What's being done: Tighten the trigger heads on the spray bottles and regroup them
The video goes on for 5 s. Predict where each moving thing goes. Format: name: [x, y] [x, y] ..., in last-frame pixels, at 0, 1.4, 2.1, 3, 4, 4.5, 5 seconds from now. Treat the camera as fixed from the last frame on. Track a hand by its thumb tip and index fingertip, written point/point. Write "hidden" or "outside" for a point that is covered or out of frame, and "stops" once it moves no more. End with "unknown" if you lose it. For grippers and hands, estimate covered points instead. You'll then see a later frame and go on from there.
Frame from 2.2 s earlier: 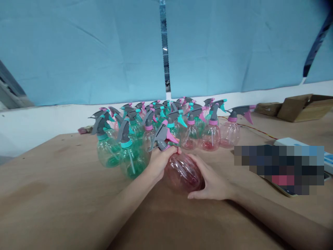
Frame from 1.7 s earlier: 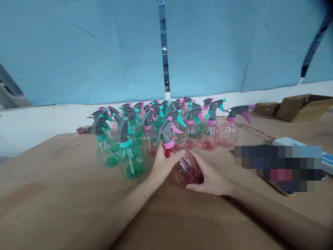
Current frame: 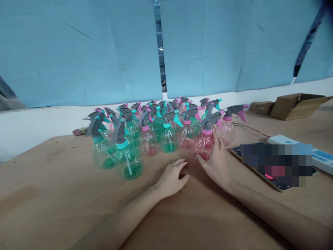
green spray bottle: [127, 153] [127, 153] [127, 153] [127, 155] [158, 163] [168, 165] [168, 166]
right hand: [198, 153]/[212, 131] [186, 178]/[179, 164] [186, 178]/[180, 165] unknown

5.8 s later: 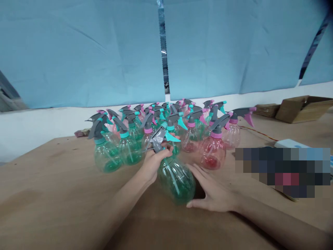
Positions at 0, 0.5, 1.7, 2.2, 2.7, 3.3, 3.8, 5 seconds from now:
pink spray bottle: [214, 146] [214, 146] [214, 146] [214, 146] [214, 146] [214, 146] [223, 145] [228, 145]
green spray bottle: [173, 172] [174, 173] [173, 173] [174, 173] [181, 159] [192, 150] [197, 149] [203, 146]
left hand: [172, 153]/[171, 150] [174, 152]/[173, 147] [171, 152]/[171, 149] [174, 151]/[174, 147] [187, 162]/[174, 143] [185, 168]/[180, 157] [189, 174]/[188, 155] [189, 186]/[187, 168]
right hand: [187, 207]/[181, 166] [188, 208]/[180, 166] [188, 205]/[181, 165] [188, 207]/[182, 163] [189, 190]/[192, 152] [198, 168]/[195, 147] [200, 164]/[201, 145] [192, 183]/[184, 161]

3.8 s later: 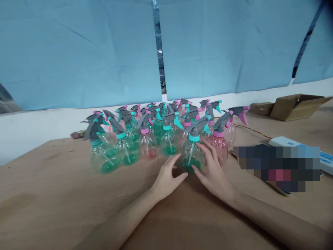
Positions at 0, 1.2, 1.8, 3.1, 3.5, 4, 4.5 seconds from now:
pale pink spray bottle: [148, 140] [148, 140] [148, 140] [149, 142] [165, 170] stops
left hand: [186, 174]/[184, 154] [185, 186]/[184, 167] [182, 192]/[178, 171] [150, 134]/[147, 132] [170, 156]/[166, 152] [170, 153]/[169, 145] [174, 154]/[174, 148]
right hand: [196, 163]/[196, 144] [189, 182]/[180, 160] unknown

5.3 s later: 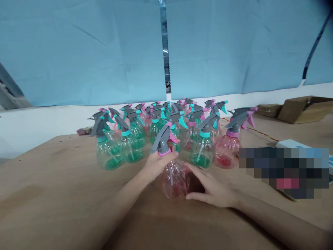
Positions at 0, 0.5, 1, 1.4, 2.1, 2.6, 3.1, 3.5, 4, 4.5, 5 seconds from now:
pale pink spray bottle: [172, 165] [171, 166] [171, 166] [172, 166] [171, 166] [155, 151] [153, 143] [153, 138] stops
left hand: [178, 152]/[178, 146] [176, 152]/[176, 145] [177, 153]/[176, 144] [177, 153]/[177, 145] [176, 153]/[176, 147] [163, 139]/[153, 131] [158, 145]/[147, 133] [157, 150]/[153, 138] [172, 164]/[176, 153] [187, 195]/[186, 169] [187, 193]/[185, 168]

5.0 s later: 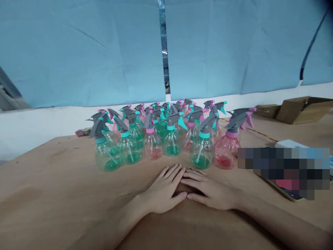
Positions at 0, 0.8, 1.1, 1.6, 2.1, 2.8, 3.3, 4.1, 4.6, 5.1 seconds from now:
green spray bottle: [130, 142] [130, 142] [130, 142] [130, 142] [131, 142] [149, 164] [166, 171] stops
left hand: [187, 195]/[185, 169] [187, 195]/[185, 169] [183, 187]/[186, 170] [157, 152]/[157, 143] [136, 137]/[119, 122] [152, 150]/[150, 141] [175, 157]/[179, 162] [177, 158]/[180, 149] [174, 156]/[175, 162] [178, 163]/[181, 170]

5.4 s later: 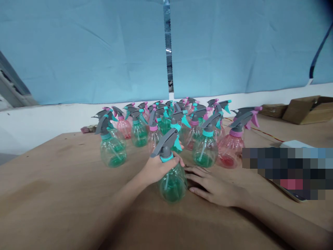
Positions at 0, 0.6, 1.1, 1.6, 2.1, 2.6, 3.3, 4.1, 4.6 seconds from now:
green spray bottle: [171, 169] [171, 167] [172, 164] [139, 158] [134, 143] stops
left hand: [180, 157]/[181, 166] [182, 156]/[184, 164] [179, 159]/[170, 143] [149, 162]/[135, 147] [142, 146]/[126, 133] [151, 156]/[142, 137] [184, 193]/[183, 171] [138, 185]/[152, 171] unknown
right hand: [191, 191]/[181, 179] [191, 191]/[182, 179] [191, 190]/[182, 178] [191, 190]/[181, 177] [191, 191]/[180, 177] [189, 191]/[180, 177] [189, 201]/[183, 171] [189, 189]/[180, 174] [190, 189]/[180, 177]

